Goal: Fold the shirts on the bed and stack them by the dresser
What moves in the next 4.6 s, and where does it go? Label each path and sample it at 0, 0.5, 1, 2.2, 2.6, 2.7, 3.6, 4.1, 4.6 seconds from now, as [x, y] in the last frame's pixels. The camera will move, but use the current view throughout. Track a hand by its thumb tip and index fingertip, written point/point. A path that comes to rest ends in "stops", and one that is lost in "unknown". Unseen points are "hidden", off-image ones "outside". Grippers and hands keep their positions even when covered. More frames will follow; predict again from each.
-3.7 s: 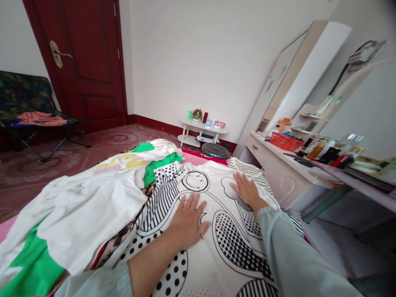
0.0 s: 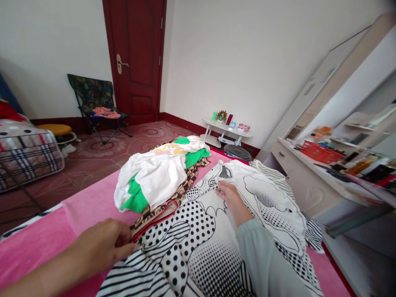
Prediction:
black-and-white patterned shirt: [220, 243] [233, 248] [248, 229] hidden [239, 218] [238, 218] [246, 225] [242, 223] [242, 223]
left hand: [139, 244]/[123, 255] [184, 243]/[168, 254] unknown
right hand: [217, 184]/[219, 181] [242, 170]/[240, 168] [249, 191]/[251, 187] unknown

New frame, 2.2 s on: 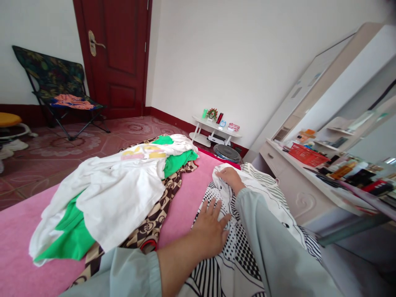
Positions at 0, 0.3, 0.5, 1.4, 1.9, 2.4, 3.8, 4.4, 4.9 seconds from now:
black-and-white patterned shirt: hidden [231, 247] [230, 245] [239, 252] [237, 263] [237, 263] outside [243, 276] hidden
left hand: [233, 232]/[231, 215] [232, 231]/[230, 214] [232, 231]/[230, 215] [232, 232]/[232, 215] [232, 231]/[231, 216] [231, 231]/[227, 209] outside [235, 245]/[233, 222] [233, 236]/[229, 211]

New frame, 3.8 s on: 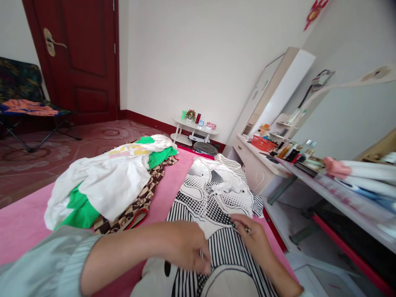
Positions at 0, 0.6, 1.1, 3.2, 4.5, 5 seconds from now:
black-and-white patterned shirt: [217, 233] [215, 229] hidden [201, 219] [201, 213] [203, 213]
left hand: [204, 266]/[212, 264] [205, 205]/[205, 193] [203, 199]/[201, 186] [200, 178]/[199, 174] [199, 172]/[196, 163] [197, 174]/[199, 165]
right hand: [238, 223]/[232, 218] [249, 206]/[254, 207] unknown

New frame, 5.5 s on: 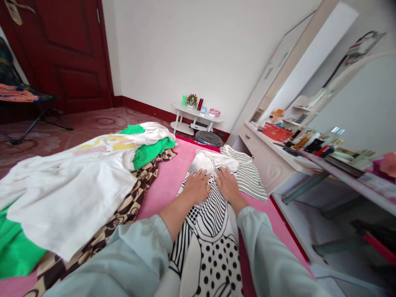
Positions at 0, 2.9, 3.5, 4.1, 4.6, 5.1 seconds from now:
black-and-white patterned shirt: [207, 229] [198, 283] [197, 255] [199, 253] [199, 257] [195, 258]
right hand: [217, 178]/[217, 170] outside [232, 248]/[224, 212] [244, 231]/[238, 227] [251, 195]/[251, 196] [237, 246]/[234, 233]

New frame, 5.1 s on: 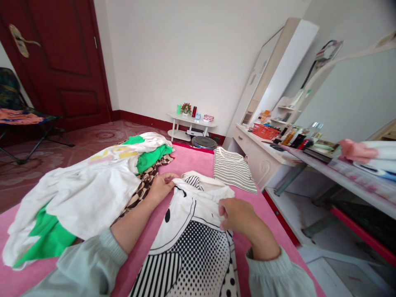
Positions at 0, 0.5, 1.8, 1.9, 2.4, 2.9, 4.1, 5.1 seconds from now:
black-and-white patterned shirt: [193, 239] [196, 236] [199, 232] [197, 236] [198, 237] [201, 245] [197, 242] [192, 255]
left hand: [179, 181]/[180, 179] [181, 180]/[180, 185] [188, 176]/[182, 163] [187, 178]/[181, 166] [181, 184]/[176, 173] [161, 243]/[163, 227] [157, 259]/[164, 239] outside/[144, 287]
right hand: [227, 226]/[224, 217] [230, 195]/[228, 195] unknown

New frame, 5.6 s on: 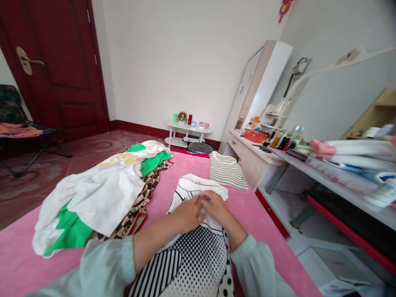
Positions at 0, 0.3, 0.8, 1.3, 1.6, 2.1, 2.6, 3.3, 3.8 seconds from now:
right hand: [204, 203]/[197, 198] [225, 191]/[224, 189] [224, 203]/[224, 195] [223, 201]/[224, 198] [220, 194]/[222, 195] [227, 189]/[228, 190] [209, 199]/[207, 194] [211, 206]/[206, 187] [214, 200]/[213, 197]

